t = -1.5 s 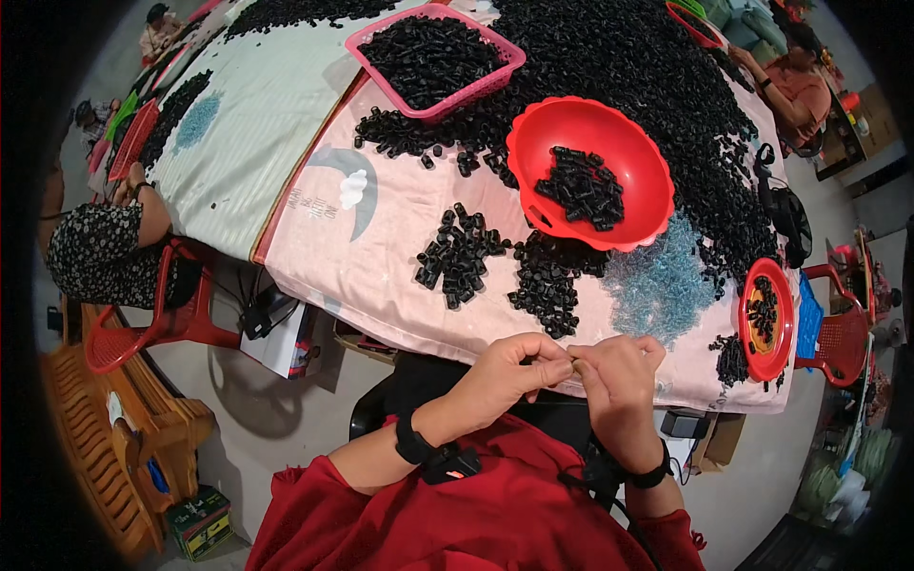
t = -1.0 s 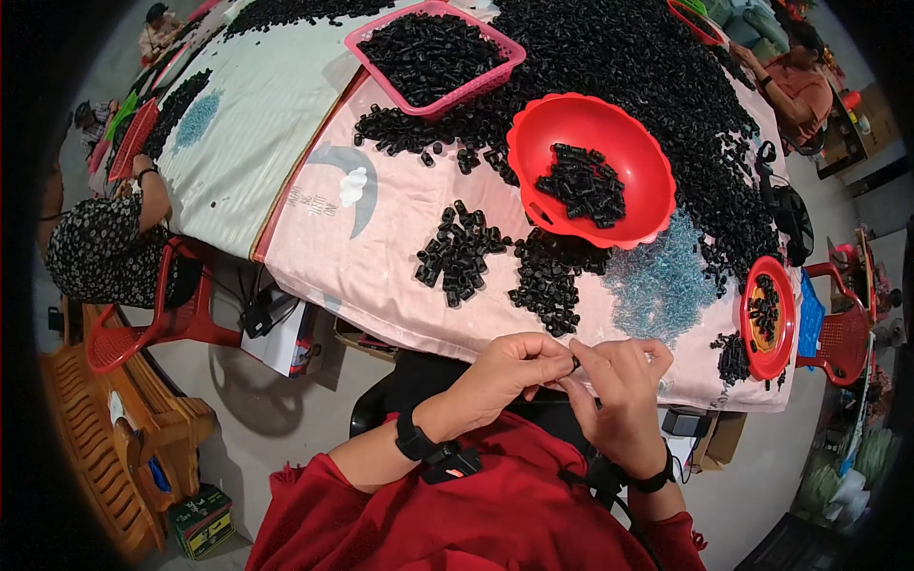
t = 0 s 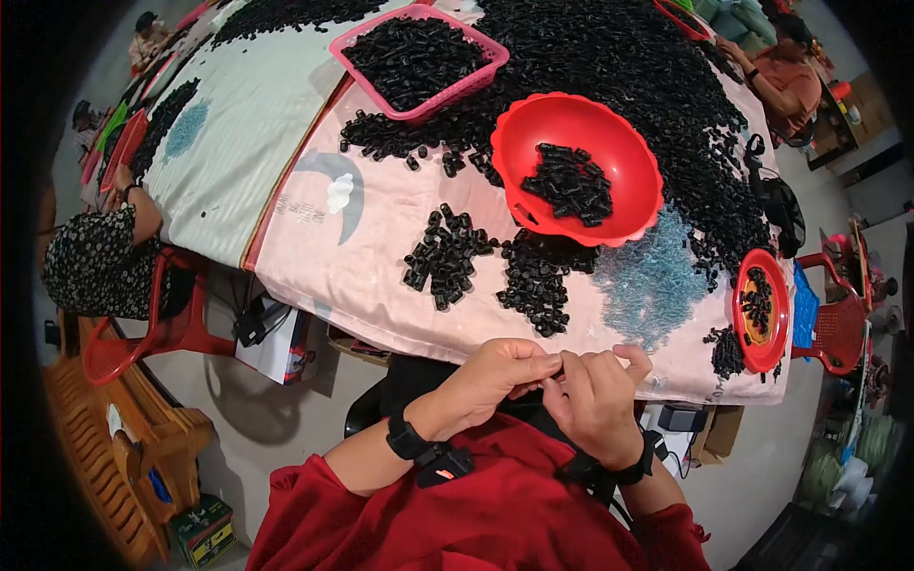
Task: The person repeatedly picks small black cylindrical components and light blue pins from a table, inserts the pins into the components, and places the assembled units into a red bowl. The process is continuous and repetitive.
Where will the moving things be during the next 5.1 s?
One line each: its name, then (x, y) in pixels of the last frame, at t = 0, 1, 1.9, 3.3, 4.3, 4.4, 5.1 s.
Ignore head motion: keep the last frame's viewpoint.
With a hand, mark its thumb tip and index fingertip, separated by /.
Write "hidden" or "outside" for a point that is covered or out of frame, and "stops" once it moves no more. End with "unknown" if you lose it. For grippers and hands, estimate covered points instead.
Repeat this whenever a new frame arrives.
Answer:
black cylindrical component: (558, 371) (548, 344) (539, 350) hidden hidden hidden hidden
left hand: (555, 356)/(555, 375) (533, 332)/(552, 341) (523, 334)/(550, 349) (500, 253)/(494, 245) (490, 270)/(495, 258) (489, 271)/(495, 257) (497, 276)/(504, 266)
right hand: (551, 383)/(560, 357) (602, 311)/(605, 307) (584, 318)/(595, 316) (579, 314)/(586, 312) stops

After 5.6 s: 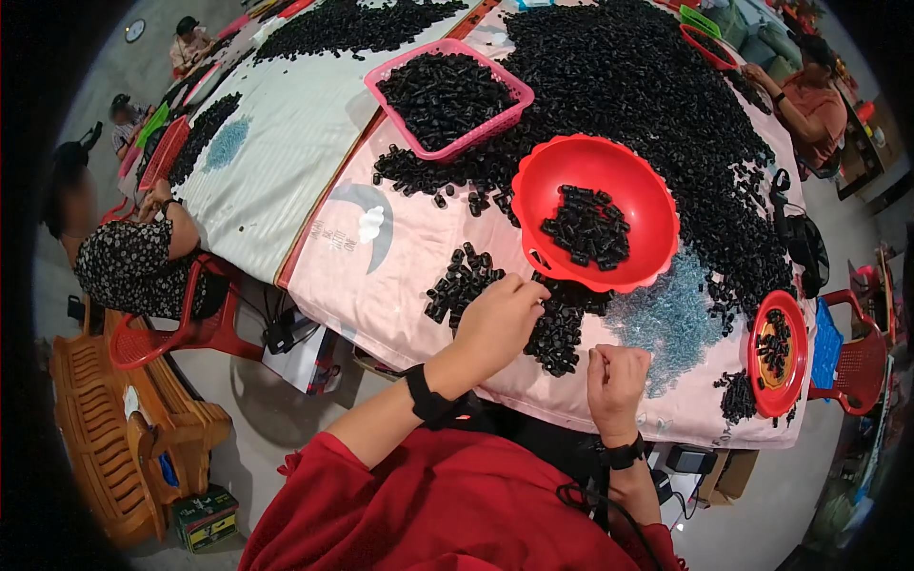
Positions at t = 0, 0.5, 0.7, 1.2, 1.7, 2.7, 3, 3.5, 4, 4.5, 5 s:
black cylindrical component: hidden hidden hidden (516, 309) (528, 322) hidden hidden (537, 438) stops
left hand: (541, 312)/(540, 296) (507, 297)/(502, 284) (512, 312)/(511, 296) (513, 320)/(512, 304) (525, 331)/(524, 316) (526, 428)/(545, 418) (523, 434)/(536, 425) (524, 433)/(540, 423) (532, 443)/(546, 432) stops
right hand: (593, 353)/(598, 352) (596, 353)/(599, 353) (596, 354)/(598, 352) (592, 356)/(599, 353) (594, 357)/(596, 350) (580, 402)/(580, 397) (572, 422)/(571, 414) (557, 448)/(559, 442) (548, 450)/(546, 446) stops

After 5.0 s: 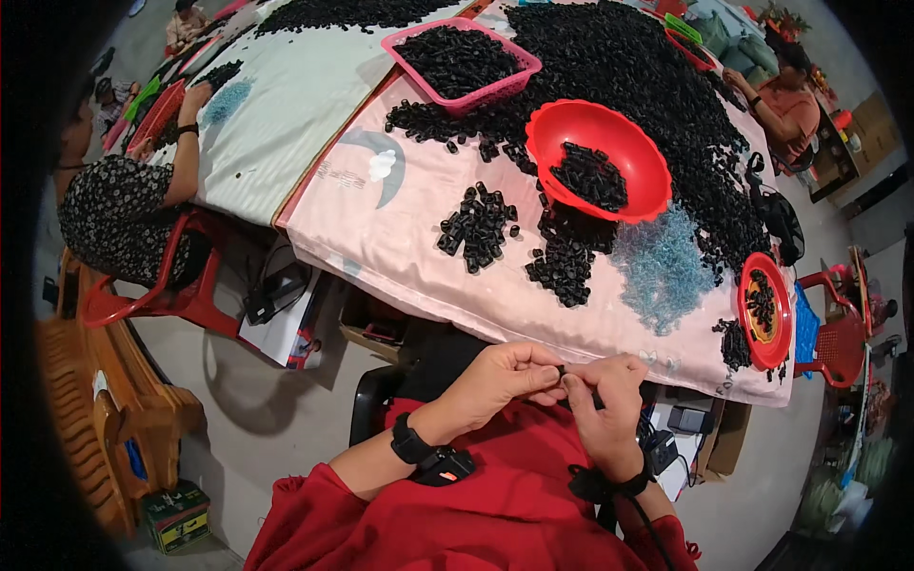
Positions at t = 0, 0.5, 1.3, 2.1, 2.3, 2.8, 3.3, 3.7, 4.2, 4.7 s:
small black cap: hidden hidden (587, 355) (568, 365) (565, 365) (566, 363) hidden hidden hidden hidden
left hand: (551, 370)/(562, 365) (544, 370)/(557, 367) (545, 365)/(559, 358) (551, 370)/(560, 358) (552, 369)/(561, 359) (550, 373)/(560, 360) (555, 377)/(561, 374) (553, 371)/(557, 378) (549, 364)/(559, 380) (550, 370)/(551, 388)
right hand: (567, 381)/(569, 374) (588, 308)/(593, 299) (590, 362)/(587, 349) (571, 367)/(570, 353) (569, 369)/(567, 354) (567, 370)/(571, 353) (572, 384)/(564, 362) (549, 400)/(558, 363) (549, 391)/(571, 354) (546, 396)/(559, 371)

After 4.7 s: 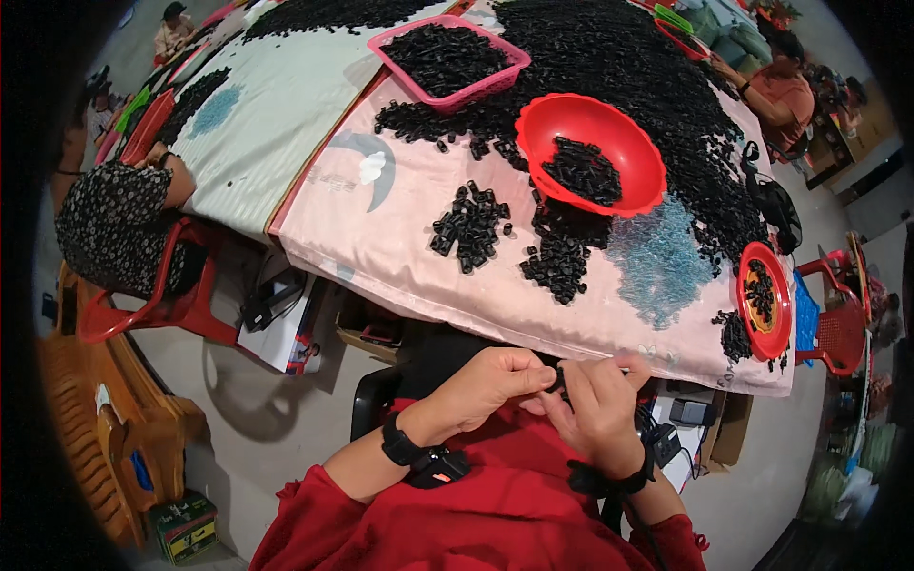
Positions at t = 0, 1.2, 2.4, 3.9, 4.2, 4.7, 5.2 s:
black cylindrical component: (558, 377) (541, 324) (558, 338) hidden hidden hidden hidden
black cylindrical component: hidden hidden hidden hidden (529, 300) (563, 320) (566, 324)
light blue pin: hidden hidden hidden hidden (602, 293) (583, 315) (574, 312)
left hand: (548, 368)/(550, 387) (534, 311)/(554, 332) (554, 317)/(566, 350) (529, 252)/(526, 251) (558, 302)/(573, 302) (564, 323)/(576, 319) (563, 330)/(569, 321)
right hand: (545, 394)/(557, 369) (621, 297)/(624, 286) (603, 287)/(612, 280) (613, 297)/(612, 290) (605, 300)/(607, 291) (594, 316)/(595, 302) (580, 323)/(580, 307)

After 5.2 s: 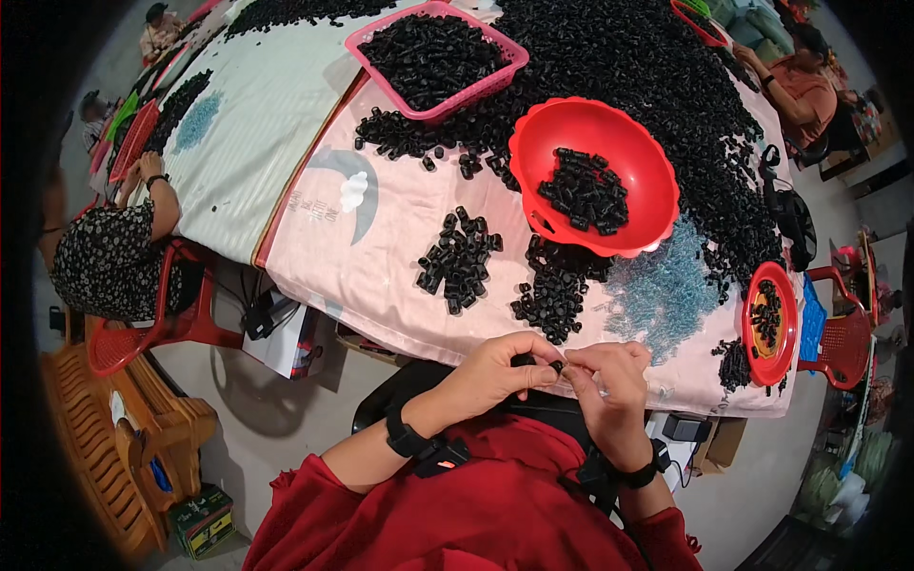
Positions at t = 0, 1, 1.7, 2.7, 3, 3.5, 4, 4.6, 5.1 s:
black cylindrical component: (556, 367) hidden (547, 362) (550, 375) (549, 375) (535, 371) (548, 336) (567, 330) (568, 332)
left hand: (552, 375)/(559, 362) (545, 340)/(541, 330) (543, 369)/(548, 364) (547, 382)/(554, 376) (548, 381)/(553, 376) (532, 379)/(539, 371) (543, 339)/(555, 335) (563, 335)/(568, 330) (564, 341)/(566, 332)
right hand: (569, 371)/(569, 360) (557, 343)/(580, 301) (589, 323)/(595, 308) (558, 319)/(558, 302) (551, 316)/(553, 299) (513, 281)/(525, 279) (594, 298)/(594, 285) (588, 332)/(590, 314) (578, 331)/(581, 312)

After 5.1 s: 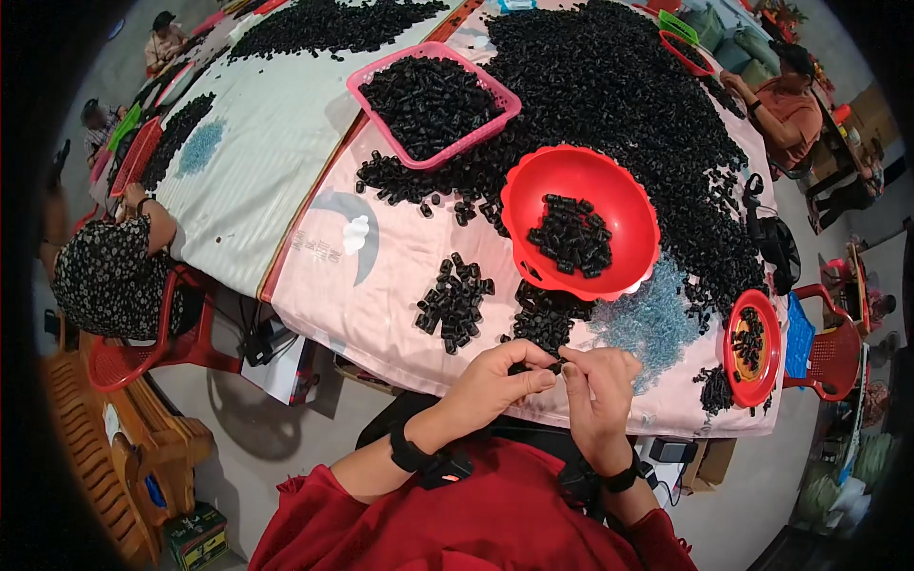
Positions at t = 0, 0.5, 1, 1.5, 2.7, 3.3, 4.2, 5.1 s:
black cylindrical component: (554, 368) (554, 371) (555, 375) (557, 380) (542, 365) (520, 353) hidden hidden
left hand: (550, 377)/(553, 368) (550, 378)/(553, 378) (547, 369)/(549, 383) (551, 374)/(551, 382) (532, 356)/(549, 359) (517, 330)/(535, 352) (517, 271)/(513, 265) (533, 346)/(546, 341)
right hand: (563, 368)/(565, 351) (558, 374)/(557, 359) (542, 398)/(558, 362) (542, 396)/(558, 364) (592, 352)/(589, 344) (611, 345)/(610, 328) (611, 354)/(611, 336) (600, 360)/(601, 350)

